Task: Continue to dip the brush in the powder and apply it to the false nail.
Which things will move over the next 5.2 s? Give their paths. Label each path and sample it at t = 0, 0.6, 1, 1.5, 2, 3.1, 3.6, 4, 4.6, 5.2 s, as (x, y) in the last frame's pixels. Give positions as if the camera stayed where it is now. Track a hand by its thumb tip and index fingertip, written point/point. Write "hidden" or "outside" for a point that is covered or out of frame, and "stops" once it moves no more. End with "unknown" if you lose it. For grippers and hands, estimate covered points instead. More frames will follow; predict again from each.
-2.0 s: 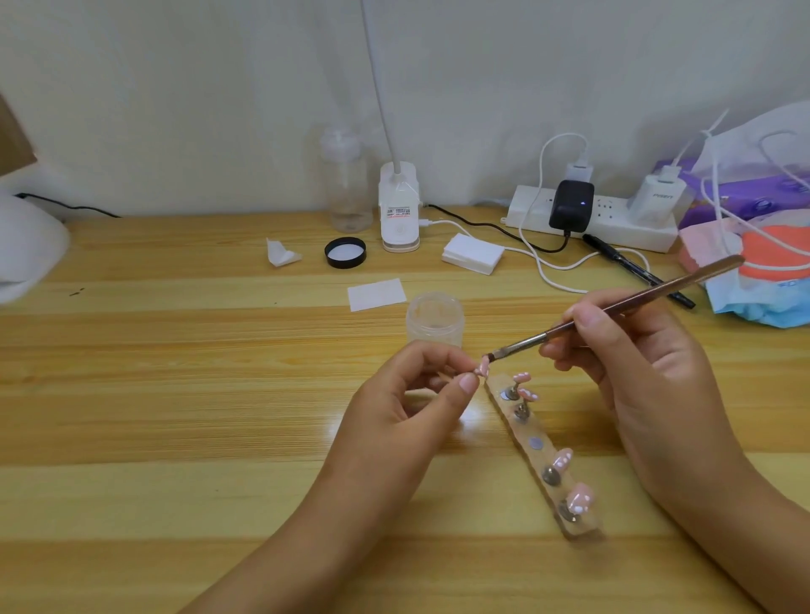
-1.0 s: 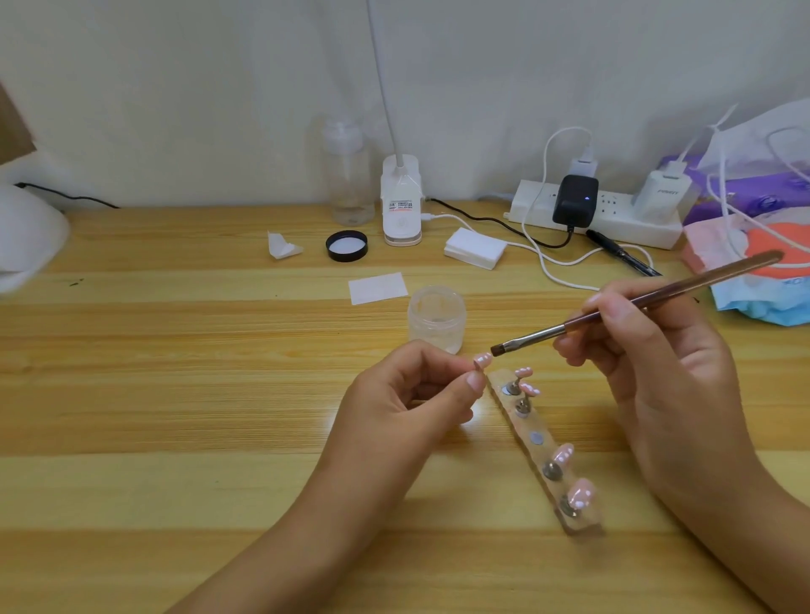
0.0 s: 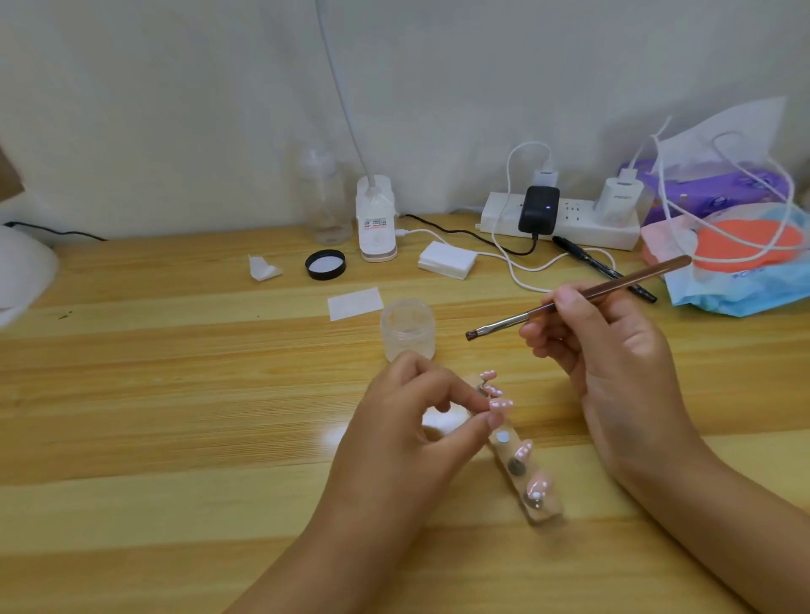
brown-handled nail brush: (578, 299) (578, 302) (580, 298) (581, 305) (573, 311) (552, 311) (540, 335) (564, 307) (559, 323) (560, 320)
cardboard strip with nail stands: (511, 448) (511, 448) (486, 452) stops
pink dotted false nail on metal stand: (500, 405) (484, 425) stops
pink dotted false nail on metal stand: (523, 452) (524, 455) (470, 421) (415, 350) (369, 329) (385, 344) (384, 343) (405, 352) (446, 373) (447, 377)
left hand: (519, 420)/(500, 416) (544, 487)/(524, 454) (484, 439)/(481, 433) (428, 381)/(421, 367) (388, 342)/(395, 342) (400, 361)/(409, 353) (396, 360)/(408, 356) (417, 377)/(410, 367) (444, 393)/(451, 383) (446, 395)/(450, 390)
right hand: (567, 292)/(549, 295) (568, 295)/(546, 297) (572, 292)/(546, 291) (543, 305)/(525, 298) (542, 313)/(516, 298) (547, 296)/(509, 308) (525, 345)/(495, 336) (573, 301)/(539, 307) (558, 316)/(540, 325) (557, 314)/(531, 323)

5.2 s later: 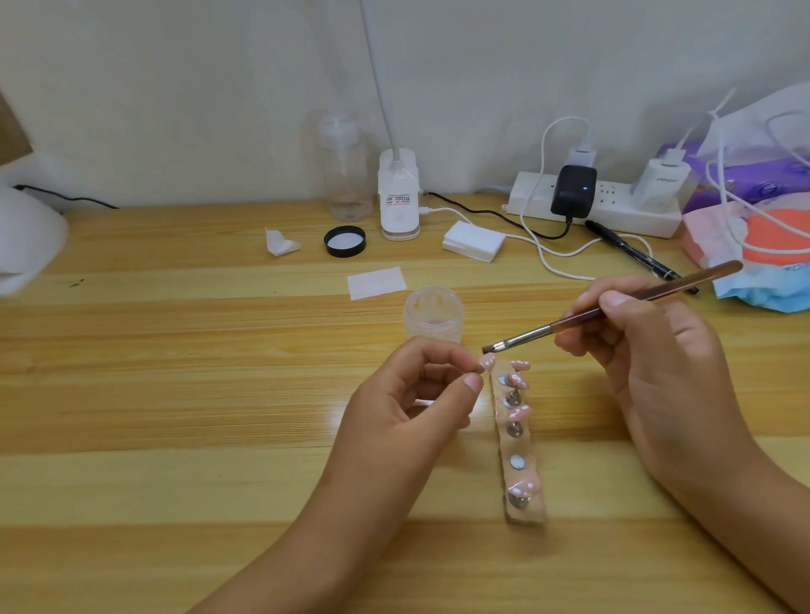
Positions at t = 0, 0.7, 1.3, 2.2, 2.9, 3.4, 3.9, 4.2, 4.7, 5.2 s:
pink dotted false nail on metal stand: (486, 363) (482, 361) (497, 371) (505, 387) (501, 385) (498, 374) (465, 373) (490, 406) (529, 452) (522, 437)
left hand: (483, 383)/(488, 377) (486, 379)/(490, 372) (494, 388)/(495, 383) (499, 400)/(501, 398) (497, 398)/(498, 398) (495, 391)/(496, 387) (491, 395)/(480, 375) (509, 430)/(492, 426) (535, 463)/(525, 459) (534, 483)/(540, 475)
right hand: (608, 300)/(579, 309) (613, 271)/(589, 302) (611, 273)/(577, 309) (612, 270)/(584, 304) (612, 274)/(575, 311) (605, 274)/(574, 308) (612, 265)/(582, 297) stops

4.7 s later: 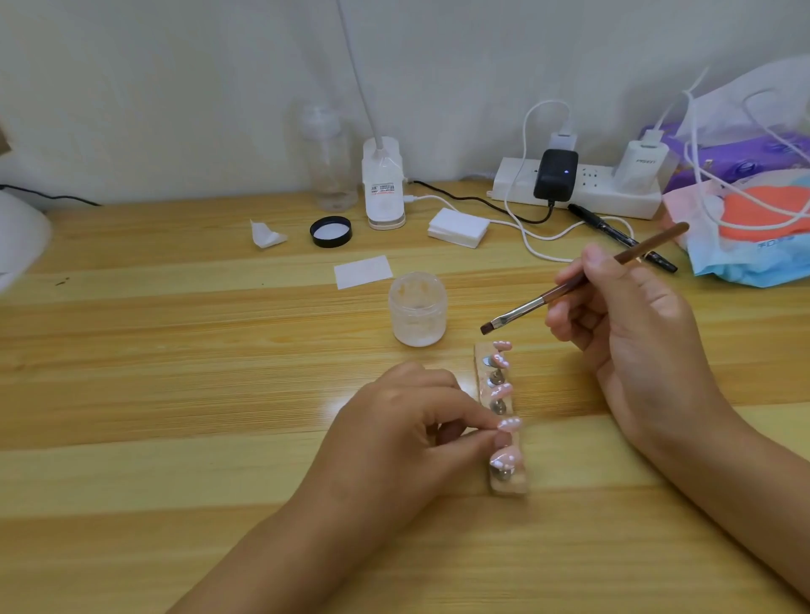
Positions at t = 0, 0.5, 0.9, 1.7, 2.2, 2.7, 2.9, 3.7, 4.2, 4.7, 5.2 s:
brown-handled nail brush: (585, 277) (585, 278) (594, 270) (560, 289) (528, 314) (562, 286) (573, 279) (568, 268) (573, 278) (563, 287) (558, 299)
small frosted jar: (418, 309) (418, 309) (418, 309) (417, 299) (431, 300) (409, 296) stops
large pink false nail on metal stand: (505, 460) (505, 446) (516, 419) (388, 302) (392, 303) (379, 301) (378, 300) (373, 306) (450, 330) (455, 335) (462, 341)
left hand: (515, 436)/(507, 433) (513, 454)/(521, 448) (527, 432)/(537, 427) (408, 313)/(419, 308) (411, 307)/(418, 314) (393, 313)/(406, 309) (393, 315)/(405, 310) (397, 317)/(398, 314) (455, 351)/(459, 342) (462, 355)/(463, 351) (468, 355)/(468, 353)
right hand: (584, 245)/(558, 276) (585, 247)/(561, 276) (589, 243)/(560, 267) (534, 295)/(517, 281) (504, 316)/(472, 312) (563, 295)/(524, 298) (567, 286)/(538, 281) (569, 265)/(550, 261) (572, 272)/(569, 268) (559, 285)/(561, 284) (553, 285)/(560, 290)

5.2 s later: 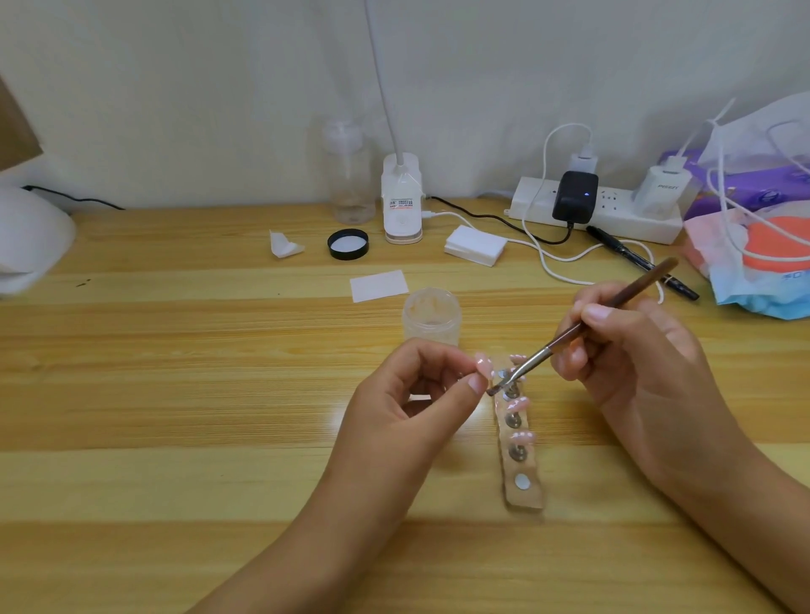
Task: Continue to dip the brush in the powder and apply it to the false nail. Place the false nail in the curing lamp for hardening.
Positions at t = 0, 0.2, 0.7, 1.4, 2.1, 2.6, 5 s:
brown-handled nail brush: (582, 327) (603, 309) (601, 307) (613, 307) (604, 312) (601, 311) hidden
large pink false nail on metal stand: (483, 366) (487, 366) (494, 369) (499, 378) (494, 374) (494, 376) hidden
left hand: (489, 380)/(490, 378) (493, 380)/(493, 380) (494, 389)/(499, 389) (494, 396)/(501, 394) (490, 386)/(494, 387) (492, 389)/(497, 389) unknown
right hand: (577, 312)/(586, 318) (605, 287)/(598, 296) (602, 289)/(581, 286) (607, 289)/(584, 306) (603, 288)/(589, 312) (602, 294)/(581, 313) unknown

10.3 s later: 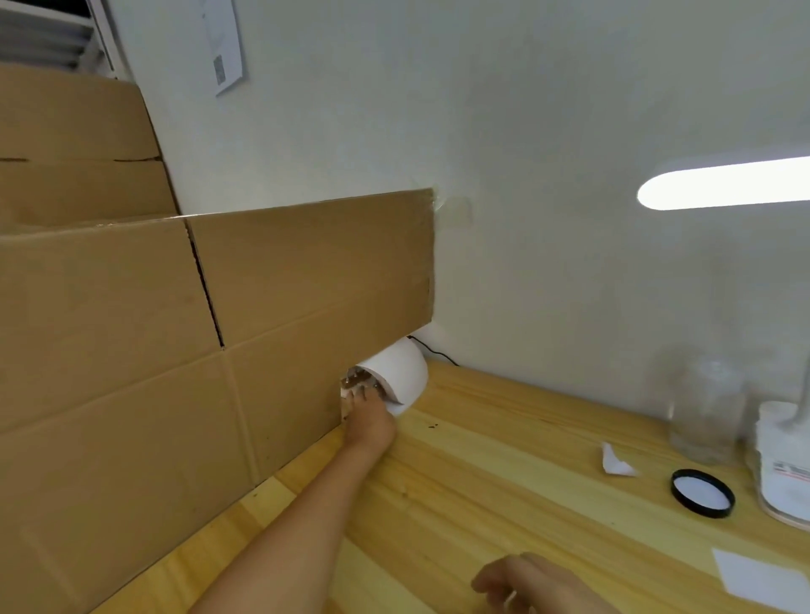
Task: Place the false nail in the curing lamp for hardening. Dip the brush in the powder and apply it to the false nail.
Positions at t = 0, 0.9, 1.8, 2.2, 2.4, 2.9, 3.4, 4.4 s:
cardboard strip with pink false nails: hidden (390, 451) (439, 464) (462, 471) (474, 474) outside outside outside
cardboard strip with pink false nails: hidden hidden hidden (359, 383) (369, 388) (410, 490) outside outside

